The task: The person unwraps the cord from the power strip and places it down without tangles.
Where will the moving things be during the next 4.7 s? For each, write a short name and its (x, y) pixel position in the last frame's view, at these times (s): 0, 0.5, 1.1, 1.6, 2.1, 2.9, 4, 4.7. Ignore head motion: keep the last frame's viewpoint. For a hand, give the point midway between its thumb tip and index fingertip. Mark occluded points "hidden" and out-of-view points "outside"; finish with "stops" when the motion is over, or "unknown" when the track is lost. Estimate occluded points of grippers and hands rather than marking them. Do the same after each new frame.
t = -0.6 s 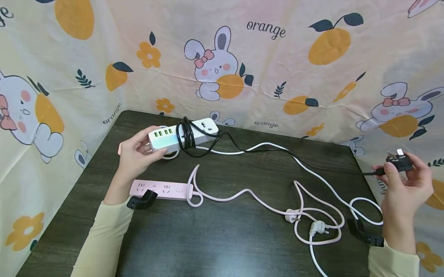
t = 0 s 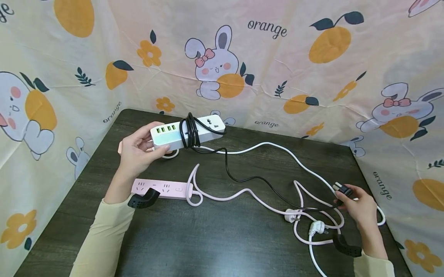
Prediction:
white power strip with black cord: (187, 132) (190, 132) (190, 132) (192, 131) (191, 131) (192, 133) (195, 135) (198, 141)
left hand: (163, 137) (166, 137) (166, 136) (168, 135) (167, 136) (168, 138) (170, 139) (171, 143)
right hand: (341, 189) (336, 201) (336, 201) (325, 188) (303, 177) (265, 164) (215, 155) (217, 150)

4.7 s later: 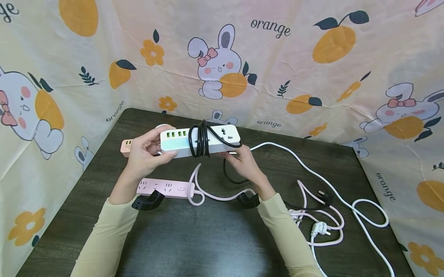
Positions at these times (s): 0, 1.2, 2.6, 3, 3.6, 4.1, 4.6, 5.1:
white power strip with black cord: (200, 141) (196, 143) (185, 129) (188, 131) (190, 130) stops
left hand: (174, 142) (169, 143) (161, 134) (164, 136) stops
right hand: (219, 149) (262, 134) (287, 191) (282, 192) (277, 186) (251, 168) (223, 163) (205, 169)

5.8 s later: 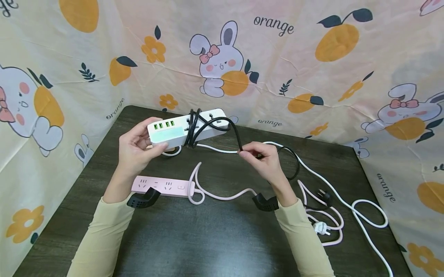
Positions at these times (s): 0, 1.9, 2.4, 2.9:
white power strip with black cord: (188, 129) (134, 141) (117, 151) (125, 160)
left hand: (163, 132) (111, 142) (95, 153) (103, 160)

